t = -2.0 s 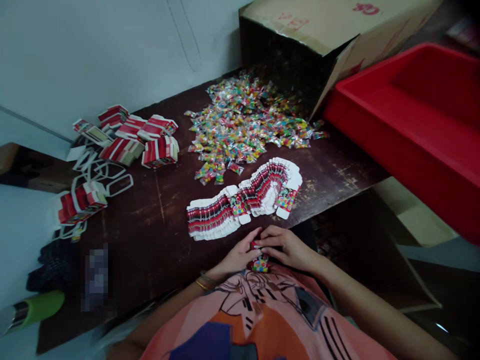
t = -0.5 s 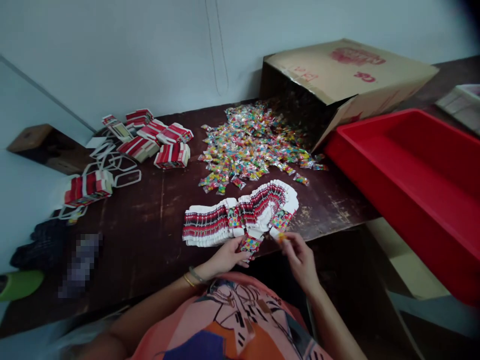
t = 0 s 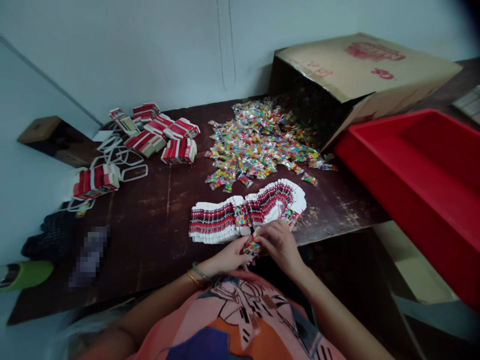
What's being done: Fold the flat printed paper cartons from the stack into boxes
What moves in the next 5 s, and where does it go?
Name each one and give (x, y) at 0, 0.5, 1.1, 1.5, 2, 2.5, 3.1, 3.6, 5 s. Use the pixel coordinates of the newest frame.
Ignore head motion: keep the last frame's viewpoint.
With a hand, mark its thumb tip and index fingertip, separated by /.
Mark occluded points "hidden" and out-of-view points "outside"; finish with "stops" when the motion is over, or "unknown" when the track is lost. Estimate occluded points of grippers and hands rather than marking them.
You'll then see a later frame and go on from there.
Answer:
colorful printed paper carton: (252, 247) (254, 253) (254, 250) (262, 248) (259, 248) (258, 250) (257, 256) (340, 277) hidden
colorful printed paper carton: (290, 218) (290, 218) (290, 218) (290, 218) (290, 218) (290, 218) (290, 218) (290, 218) (254, 241)
left hand: (254, 262)/(261, 242) (260, 250)/(263, 253) (257, 244)/(265, 242) (262, 234)/(271, 245) (262, 240)/(269, 240) (262, 238)/(268, 247) (259, 246)/(266, 241) (266, 249)/(273, 249) unknown
right hand: (260, 236)/(260, 236) (255, 248)/(255, 238) (261, 240)/(255, 235) (272, 235)/(265, 236) (269, 231)/(263, 239) (267, 236)/(257, 232) (264, 243)/(258, 237) (322, 246)/(316, 245) (263, 249)/(264, 250)

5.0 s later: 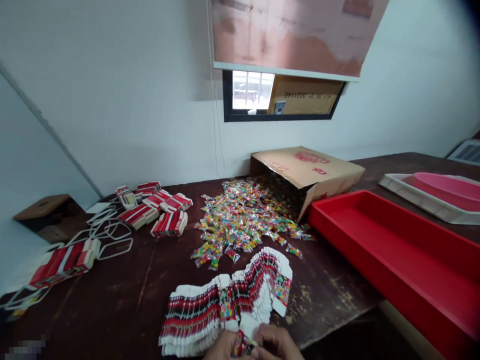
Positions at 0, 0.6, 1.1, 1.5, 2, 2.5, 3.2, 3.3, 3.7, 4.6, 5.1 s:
colorful printed paper carton: (243, 344) outside outside outside outside outside (248, 355) (248, 353) (245, 355) (242, 356) hidden
small clear candy packet: (294, 251) (294, 251) (294, 251) (294, 251) (294, 251) (304, 264) (256, 331) (254, 329) hidden hidden hidden
right hand: (253, 358)/outside outside outside outside outside (307, 275)/(304, 262) (265, 330)/(263, 324) (259, 324)/(258, 324) (262, 333)/(258, 321) (250, 334)/(243, 329) (302, 348)/(300, 356)

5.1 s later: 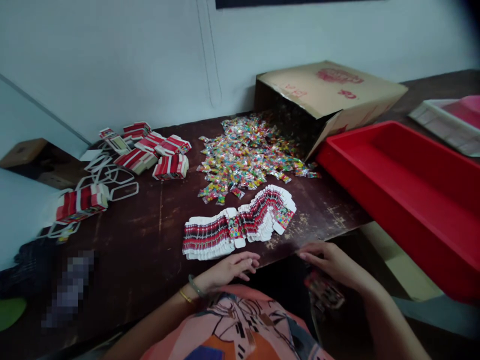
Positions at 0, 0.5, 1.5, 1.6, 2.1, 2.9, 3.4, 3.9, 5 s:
colorful printed paper carton: (283, 217) (262, 230) (243, 271) (242, 272) (244, 285) (244, 287) (233, 278) (215, 255) (232, 257)
small reddish candy packet: (237, 192) (237, 192) (237, 192) (237, 192) (237, 192) (237, 192) (237, 192) (228, 229) hidden
left hand: (254, 262)/(260, 260) (243, 242)/(257, 246) (255, 276)/(247, 272) (252, 263)/(246, 263) (245, 270)/(250, 272) (241, 280)/(250, 260) (235, 282)/(245, 264) (219, 259)/(222, 247) (226, 243)/(243, 254)
right hand: (297, 251)/(294, 255) (276, 249)/(267, 240) (249, 269)/(250, 276) (250, 262)/(248, 265) (258, 263)/(255, 266) (245, 268)/(239, 271) (241, 211)/(237, 207) (230, 225)/(225, 226) (245, 242)/(242, 233)

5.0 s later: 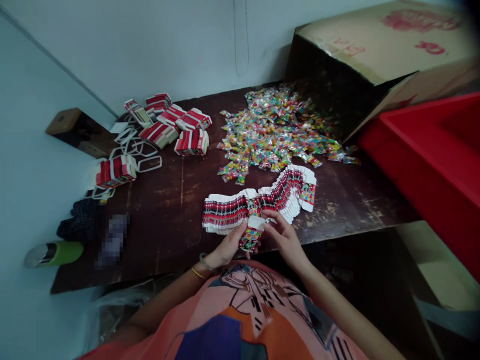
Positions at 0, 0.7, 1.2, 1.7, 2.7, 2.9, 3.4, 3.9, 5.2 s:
colorful printed paper carton: (251, 236) (256, 240) (277, 258) hidden hidden hidden hidden hidden hidden
colorful printed paper carton: (307, 193) (307, 193) (307, 193) (309, 188) (268, 249) (269, 252) (271, 266) (261, 265) (235, 252)
left hand: (245, 222)/(261, 235) (261, 242)/(267, 235) (278, 244)/(286, 245) (277, 246)/(284, 247) (280, 256)/(272, 250) (279, 252)/(269, 252) (271, 262)/(278, 254) (265, 254)/(270, 233) (240, 259)/(244, 254)
right hand: (266, 224)/(262, 215) (261, 231)/(255, 228) (286, 245)/(277, 241) (309, 201)/(302, 198) (275, 245)/(273, 246) (275, 242)/(274, 241) (279, 255)/(277, 252) (265, 248)/(260, 256) (260, 190)/(255, 190)

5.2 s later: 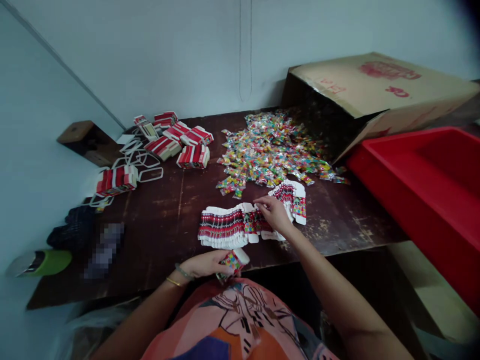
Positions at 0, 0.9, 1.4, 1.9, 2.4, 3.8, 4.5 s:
colorful printed paper carton: (230, 265) (233, 244) (222, 245) (230, 240) (240, 246) (240, 270) hidden
small clear candy packet: hidden (233, 186) (224, 235) (238, 235) hidden hidden hidden
left hand: (235, 273)/(239, 268) (241, 244)/(242, 243) (233, 243)/(234, 240) (239, 250)/(240, 242) (238, 235)/(249, 242) (241, 258)/(247, 251) (268, 262)/(273, 259)
right hand: (257, 204)/(253, 204) (231, 195)/(228, 191) (229, 222)/(229, 225) (242, 229)/(240, 235) (251, 236)/(248, 228) (246, 255)/(237, 251) (303, 227)/(303, 213)

